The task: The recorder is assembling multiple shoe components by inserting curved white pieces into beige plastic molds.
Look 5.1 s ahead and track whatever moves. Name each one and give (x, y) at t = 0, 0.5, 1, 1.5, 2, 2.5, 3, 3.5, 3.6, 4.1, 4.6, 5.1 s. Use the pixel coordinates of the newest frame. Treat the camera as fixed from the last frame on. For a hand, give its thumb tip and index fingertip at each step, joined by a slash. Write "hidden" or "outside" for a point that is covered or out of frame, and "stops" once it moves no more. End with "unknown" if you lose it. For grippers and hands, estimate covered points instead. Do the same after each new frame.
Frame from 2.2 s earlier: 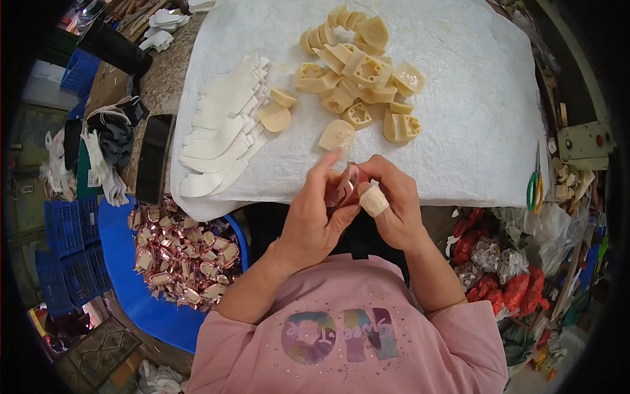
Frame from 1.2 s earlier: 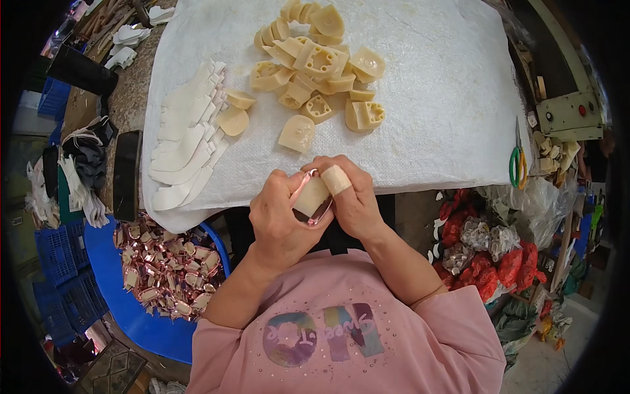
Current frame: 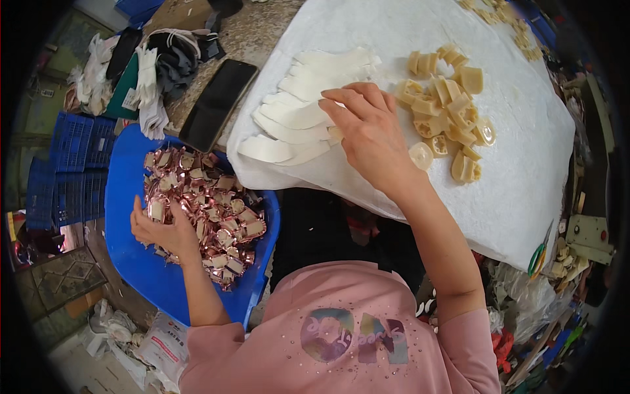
beige plastic heel block: (420, 156) (420, 156) (420, 156) (420, 156) (427, 170) (433, 185) (440, 202) (433, 214) (432, 213) (425, 200) (415, 196) (411, 214)
curved white strip with metallic pink face: hidden hidden hidden (357, 72) (355, 164) (352, 167) (370, 171) (403, 188) (402, 187) (404, 186) (401, 200) (402, 209)
left hand: (169, 203)/(142, 195) (320, 163)/(327, 147) (322, 162)/(327, 148) (319, 163)/(329, 145) (341, 160)/(363, 152) (340, 161)/(355, 151) (361, 169)/(375, 159) (401, 195)/(423, 182) (398, 196)/(419, 183) (390, 188)/(401, 170) (400, 202)/(409, 190) (414, 214)/(401, 209)
right hand: (344, 126)/(329, 105) (338, 125)/(334, 119) (328, 134)/(326, 127) (381, 100)/(373, 96) (418, 174)/(417, 149) (410, 196)/(404, 169) (427, 212)/(441, 193) (420, 212)/(447, 208) (419, 213)/(445, 205) (414, 210)/(430, 202) (413, 214)/(413, 203) (406, 226)/(407, 216)

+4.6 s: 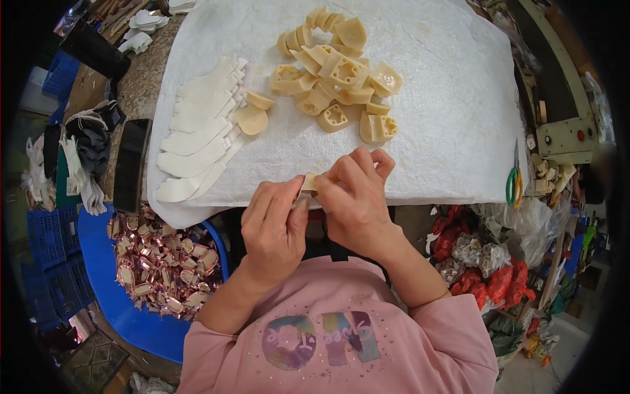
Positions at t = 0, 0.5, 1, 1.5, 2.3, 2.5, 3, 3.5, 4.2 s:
beige plastic heel block: (309, 183) (311, 204) (282, 178) (320, 207) (320, 216) (317, 207) (319, 203) (329, 212) (321, 210)
curved white strip with metallic pink face: (303, 191) (309, 200) (293, 169) (325, 193) (324, 215) (317, 213) (310, 191) (314, 201) (317, 202)
left hand: (300, 194)/(304, 179) (320, 201)/(307, 200) (281, 194)/(281, 191) (311, 216)/(311, 213) (315, 220)/(310, 225) (317, 213)/(309, 211) (315, 197)/(309, 190) (322, 203)/(316, 196) (318, 207)/(325, 167)
right hand: (329, 198)/(318, 188) (326, 213)/(315, 205) (317, 208)/(315, 193) (353, 192)/(334, 188) (323, 215)/(316, 191) (318, 193)/(313, 176) (323, 188)/(319, 178) (326, 198)/(336, 190) (322, 220)/(322, 184)

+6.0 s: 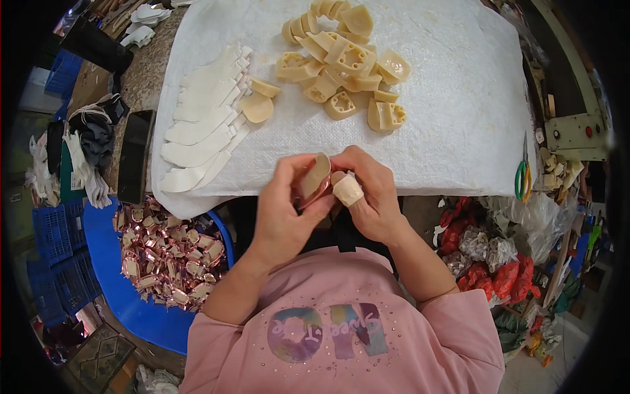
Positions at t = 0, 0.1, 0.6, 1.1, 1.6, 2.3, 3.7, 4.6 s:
beige plastic heel block: (315, 179) (313, 188) (321, 197) (315, 190) (291, 189) (122, 269) stops
curved white strip with metallic pink face: (315, 194) (307, 203) (321, 214) (327, 199) (306, 192) (127, 271) hidden hidden
curved white strip with metallic pink face: hidden hidden hidden hidden hidden hidden (265, 150) (266, 174)
curved white strip with metallic pink face: hidden hidden hidden hidden hidden hidden (251, 139) (232, 147)
left hand: (337, 200)/(316, 160) (321, 198)/(309, 163) (330, 201)/(316, 172) (329, 187)/(307, 174) (303, 190)/(277, 173) (148, 222)/(127, 212) (283, 171)/(281, 152) (244, 164)/(282, 149)
right hand: (328, 181)/(329, 167) (329, 169)/(325, 166) (328, 174)/(325, 174) (337, 167)/(314, 165) (319, 167)/(305, 156) (232, 109)/(221, 104) (294, 143)/(297, 141) (284, 151)/(278, 135)

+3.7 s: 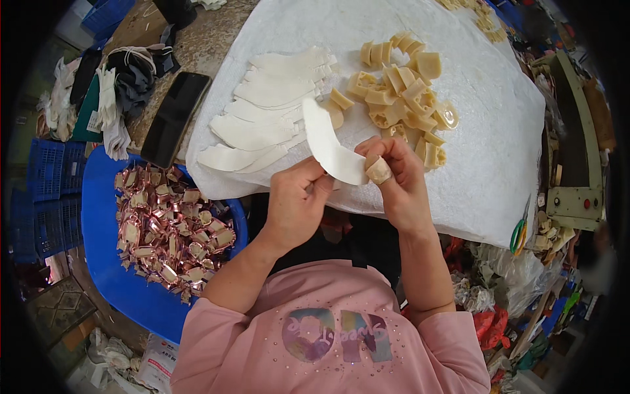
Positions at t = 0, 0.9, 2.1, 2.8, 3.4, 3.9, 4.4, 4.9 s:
beige plastic heel block: (342, 98) (342, 98) (388, 166) (392, 212) (378, 206) (376, 190) (378, 200) (374, 210)
curved white strip with metallic pink face: (333, 156) (328, 178) (292, 141) (361, 182) (351, 188) (359, 187) (369, 197) (370, 205)
curved white strip with metallic pink face: (323, 141) (296, 144) stops
left hand: (343, 180)/(341, 162) (306, 162)/(342, 159) (301, 139)/(320, 132) (352, 192)/(374, 186) (343, 203)/(348, 195) (354, 190)/(356, 181) (364, 202)/(368, 186) (376, 207)/(367, 207)
right hand: (367, 159)/(366, 157) (357, 163)/(356, 148) (384, 182)/(381, 155) (391, 208)/(410, 204) (384, 204)/(403, 198) (384, 207)/(385, 198) (382, 211)/(382, 203) (376, 225)/(375, 218)

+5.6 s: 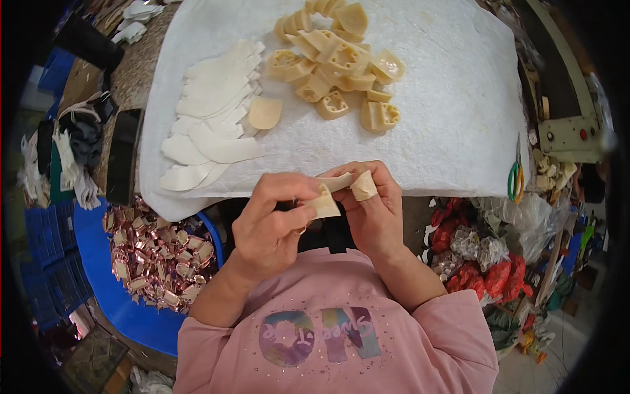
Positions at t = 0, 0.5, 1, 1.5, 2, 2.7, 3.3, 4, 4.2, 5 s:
beige plastic heel block: (323, 204) (326, 209) (329, 213) (323, 193) (332, 193) (323, 200) (331, 219) (311, 187) (307, 183) (312, 194)
curved white strip with metallic pink face: (332, 182) (315, 181) (332, 206) (337, 180) (323, 188) (310, 192) (305, 188) (300, 183) (293, 180) (304, 210)
left hand: (313, 211)/(311, 209) (315, 205)/(318, 209) (322, 213)/(313, 222) (318, 196)/(311, 183) (326, 190)/(319, 184) (314, 201)/(324, 158) (321, 219)/(314, 154) (290, 188)/(296, 140) (308, 196)/(274, 129) (322, 201)/(313, 168)
right hand: (360, 178)/(339, 174) (336, 194)/(323, 184) (334, 214)/(320, 175) (340, 189)/(328, 161) (330, 186)/(332, 178) (328, 212)/(332, 163) (314, 198)/(305, 199) (320, 187)/(302, 163) (316, 189)/(319, 157) (324, 173)/(323, 173)

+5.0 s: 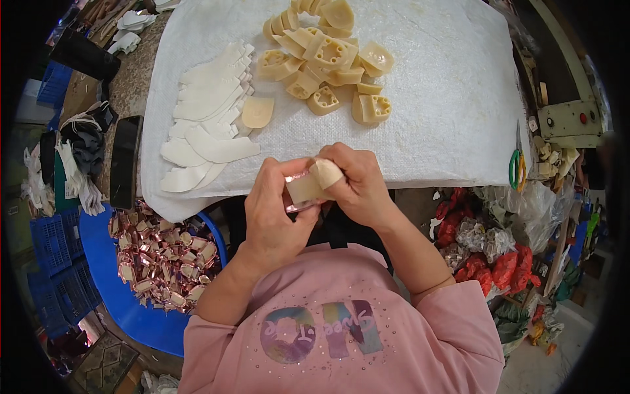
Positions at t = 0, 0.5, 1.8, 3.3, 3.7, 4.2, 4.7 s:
beige plastic heel block: (305, 189) (314, 183) (141, 228) hidden hidden hidden hidden
curved white strip with metallic pink face: (298, 205) (320, 199) (143, 217) hidden hidden hidden hidden
curved white strip with metallic pink face: (219, 149) (219, 149) (219, 149) (226, 180) (226, 171) (203, 132) (210, 154)
beige plastic heel block: (257, 112) (257, 112) (257, 112) (257, 112) (262, 129) (265, 133) (330, 143)
left hand: (316, 196)/(304, 163) (330, 185)/(299, 168) (151, 228)/(129, 224) (214, 173)/(209, 149) (210, 167)/(217, 151) (194, 134)/(213, 122) (235, 149)/(250, 132)
right hand: (315, 168)/(315, 168) (327, 156)/(307, 154) (261, 162)/(245, 143) (289, 172)/(265, 165) (300, 133)/(288, 109) (286, 134)/(264, 114) (354, 151)/(329, 129)

